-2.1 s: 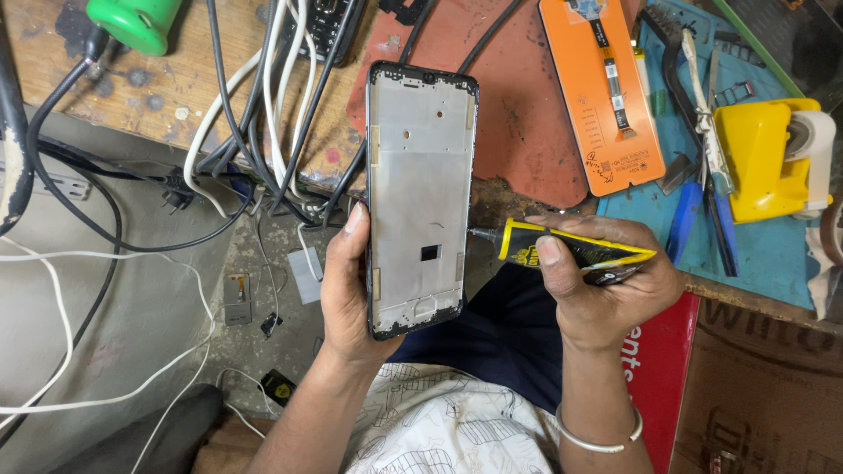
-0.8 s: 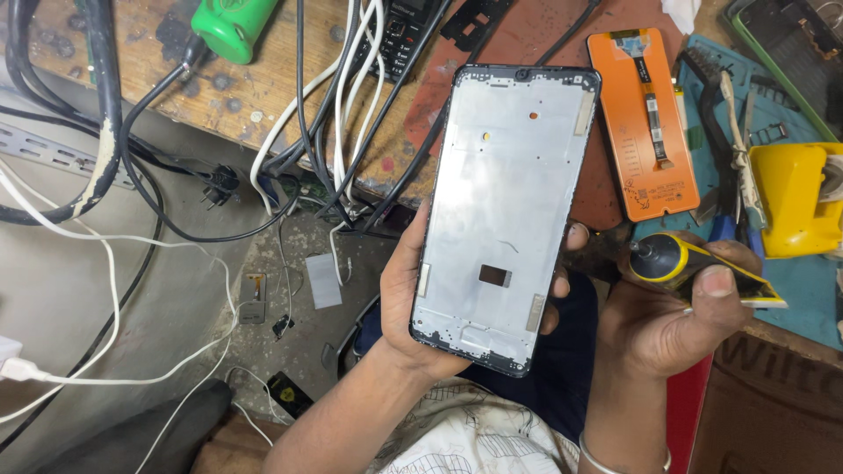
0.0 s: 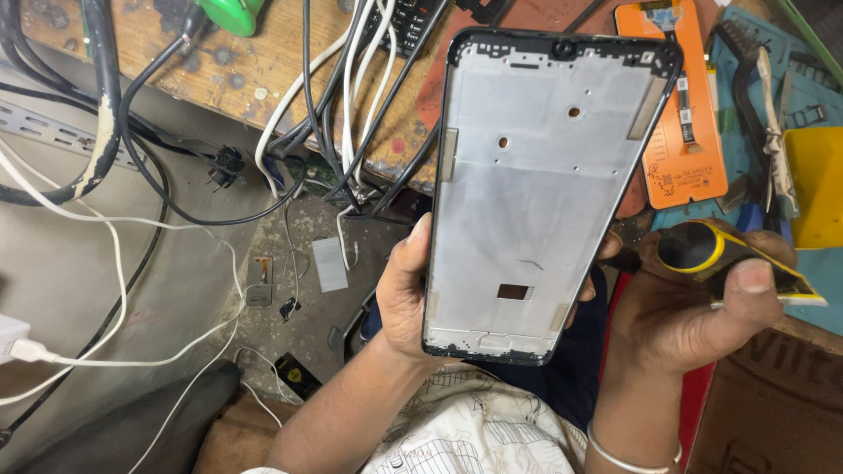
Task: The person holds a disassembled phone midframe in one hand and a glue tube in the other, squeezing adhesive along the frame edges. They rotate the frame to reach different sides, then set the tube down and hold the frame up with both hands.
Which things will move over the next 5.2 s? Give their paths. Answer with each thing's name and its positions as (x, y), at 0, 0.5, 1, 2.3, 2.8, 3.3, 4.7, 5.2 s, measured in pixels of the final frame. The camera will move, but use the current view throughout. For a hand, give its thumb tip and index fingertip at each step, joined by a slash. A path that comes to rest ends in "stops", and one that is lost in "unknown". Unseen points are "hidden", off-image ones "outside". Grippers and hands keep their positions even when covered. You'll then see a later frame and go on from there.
silver phone midframe: (533, 204) (478, 190) (403, 200) (393, 252) (438, 280) (445, 280) (438, 281) (462, 300)
black and yellow glue tube: (728, 259) (778, 202) (700, 171) outside outside outside (678, 58) (633, 206)
left hand: (416, 213)/(543, 205) (388, 244)/(467, 205) (345, 262)/(413, 199) (429, 334)/(419, 222) (503, 323)/(411, 192) (504, 326)/(419, 215) (502, 323)/(394, 227) (506, 320)/(418, 247)
right hand: (754, 276)/(733, 240) outside/(817, 214) (758, 207)/(703, 153) (619, 26)/outside (675, 236)/(687, 201) (729, 222)/(766, 204) (697, 88)/(723, 57) (620, 206)/(649, 193)

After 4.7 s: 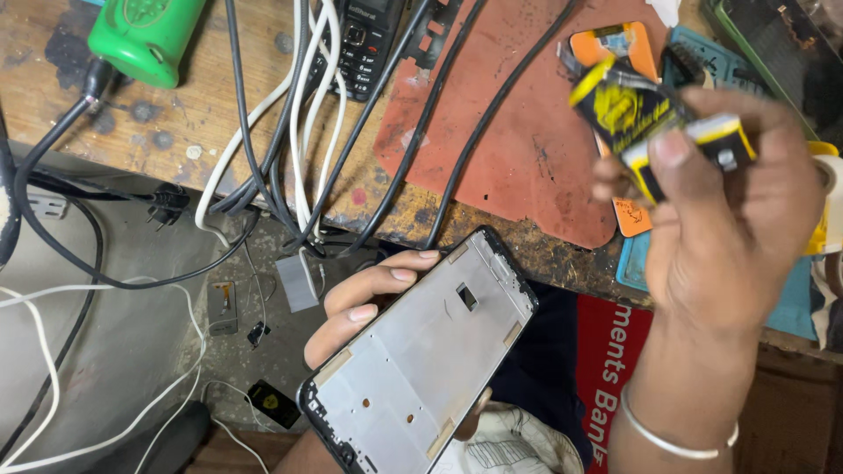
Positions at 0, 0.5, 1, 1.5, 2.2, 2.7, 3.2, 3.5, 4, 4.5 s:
silver phone midframe: (419, 358) (445, 371) stops
black and yellow glue tube: (645, 121) (607, 255) (592, 255) (590, 255) (599, 260) (599, 260) (610, 271) (608, 268) (614, 275) (623, 283)
left hand: (489, 390)/(365, 310) (492, 380)/(394, 326) (512, 385)/(398, 326) (503, 379)/(400, 326) (512, 393)/(400, 331) (515, 395)/(403, 332) (495, 384)/(400, 332) (524, 390)/(406, 333) (525, 399)/(403, 334) (524, 391)/(408, 333)
right hand: (662, 142)/(683, 108) (592, 248)/(618, 230) (579, 245)/(607, 228) (577, 246)/(602, 230) (587, 251)/(612, 233) (586, 249)/(609, 236) (599, 262)/(626, 242) (595, 258)/(618, 242) (600, 266)/(627, 248) (609, 271)/(628, 258)

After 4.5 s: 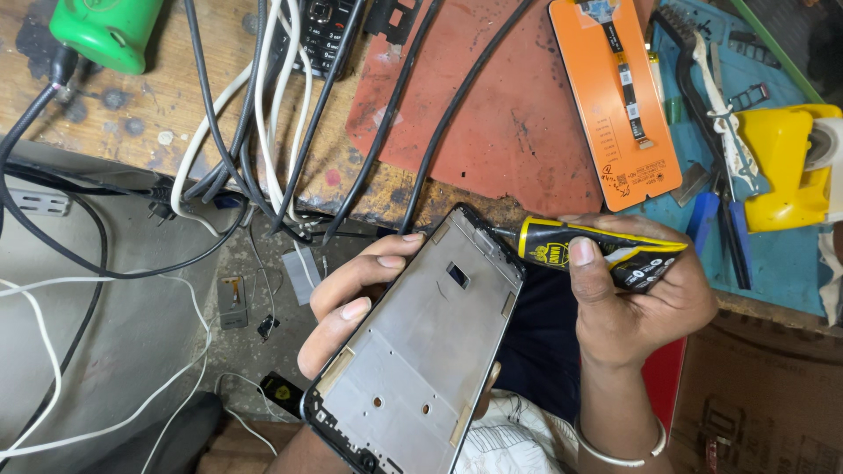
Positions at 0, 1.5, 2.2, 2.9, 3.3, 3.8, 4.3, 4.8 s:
silver phone midframe: (415, 348) (416, 349) (370, 348) (333, 362) (315, 379) (382, 342) (383, 332) (371, 317)
black and yellow glue tube: (595, 252) (619, 283) (747, 275) (594, 129) (538, 67) (479, 0) stops
thin flat metal tool: (717, 72) (717, 72) (717, 72) (717, 72) (717, 72) (734, 98) outside (665, 257)
left hand: (495, 365)/(366, 304) (501, 373)/(366, 310) (458, 374)/(292, 266) (408, 409)/(247, 315) (380, 403)/(149, 323) (461, 369)/(331, 295) (461, 331)/(329, 288) (454, 320)/(329, 245)
right hand: (585, 242)/(608, 229) (614, 274)/(636, 259) (745, 269)/(784, 279) (597, 112)/(610, 54) unknown

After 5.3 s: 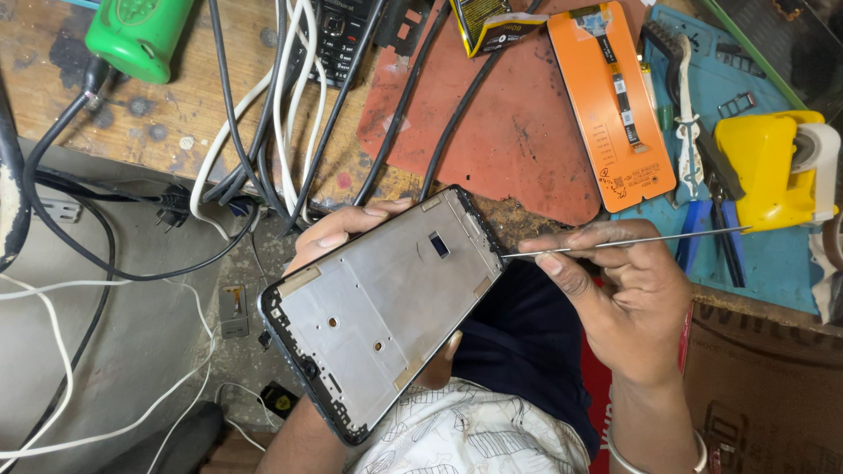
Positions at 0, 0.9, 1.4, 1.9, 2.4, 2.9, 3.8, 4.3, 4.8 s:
silver phone midframe: (385, 309) (381, 307) (377, 305) (375, 305) (366, 310) (365, 331) (355, 327) (353, 331) (361, 332)
thin flat metal tool: (627, 242) (609, 216) (597, 202) (589, 198) (656, 201) (616, 202) (545, 231) (578, 199) (550, 158)
left hand: (443, 315)/(345, 247) (455, 326)/(338, 241) (458, 333)/(331, 242) (445, 327)/(331, 243) (450, 335)/(322, 243) (432, 360)/(320, 268) (440, 343)/(328, 240) (436, 367)/(306, 254) (444, 412)/(296, 263)
right hand: (551, 261)/(577, 240) (534, 233)/(560, 213) (522, 217)/(552, 200) (515, 208)/(548, 193) (598, 196)/(598, 194) (603, 241)/(551, 261) (532, 234)/(531, 216) (574, 213)/(581, 189) (603, 349)/(511, 187)

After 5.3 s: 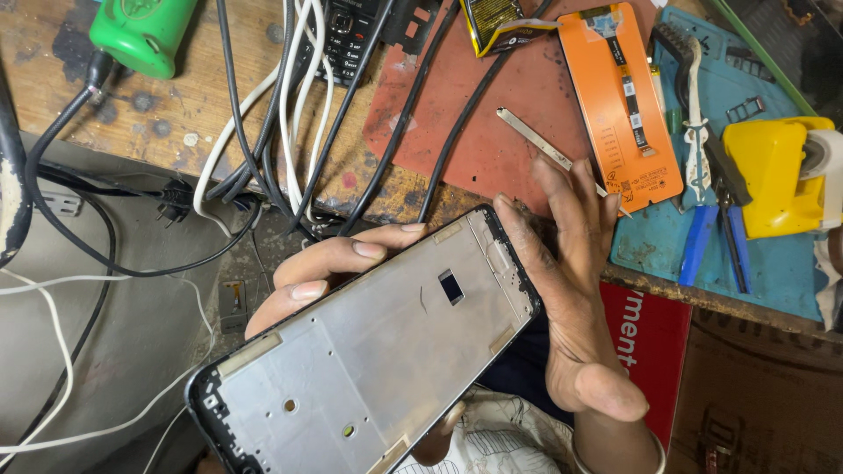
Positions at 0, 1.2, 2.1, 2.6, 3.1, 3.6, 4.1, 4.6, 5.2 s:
silver phone midframe: (371, 355) (319, 354) (328, 371) (318, 379) (318, 382) (315, 374) (326, 375) (325, 372) (318, 382)
left hand: (425, 429)/(313, 299) (421, 411)/(245, 282) (426, 431)/(255, 308) (419, 438)/(253, 311) (419, 439)/(244, 309) (418, 434)/(255, 313) (380, 429)/(262, 276) (428, 429)/(261, 309) (425, 434)/(265, 307)
right hand: (645, 416)/(504, 209) (511, 312)/(574, 224) (644, 448)/(569, 224) (646, 456)/(504, 243) (671, 455)/(608, 201) outside/(639, 206) (643, 472)/(644, 215) outside/(623, 228) outside/(622, 234)

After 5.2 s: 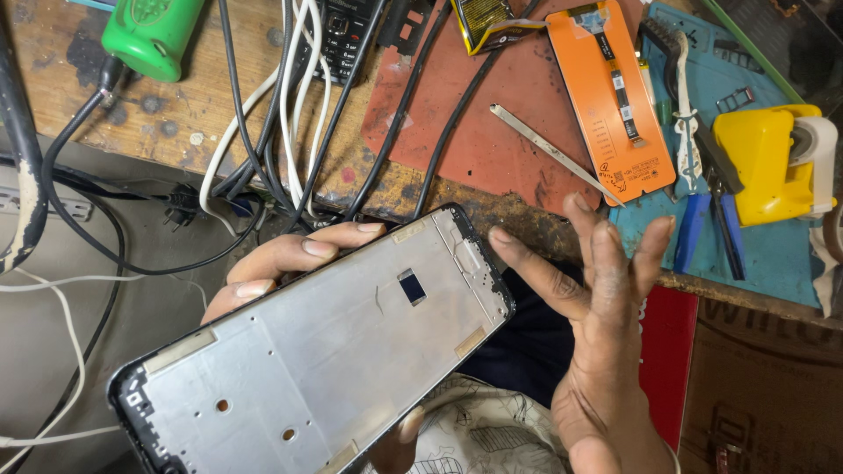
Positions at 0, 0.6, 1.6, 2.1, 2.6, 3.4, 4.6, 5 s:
silver phone midframe: (319, 353) (319, 354) (328, 359) (319, 361) (301, 364) (292, 366) (597, 184) (502, 176)
left hand: (421, 402)/(268, 284) (399, 404)/(262, 290) (368, 406)/(262, 274) (423, 418)/(270, 294) (406, 426)/(236, 287) (389, 437)/(241, 302) (446, 272)/(622, 198) (399, 232)/(467, 219)
right hand: (615, 445)/(610, 216) (619, 435)/(610, 207) (627, 429)/(501, 251) (632, 445)/(499, 253) (645, 442)/(509, 258) (508, 311)/(556, 241) (531, 307)/(532, 311) (517, 257)/(518, 274)

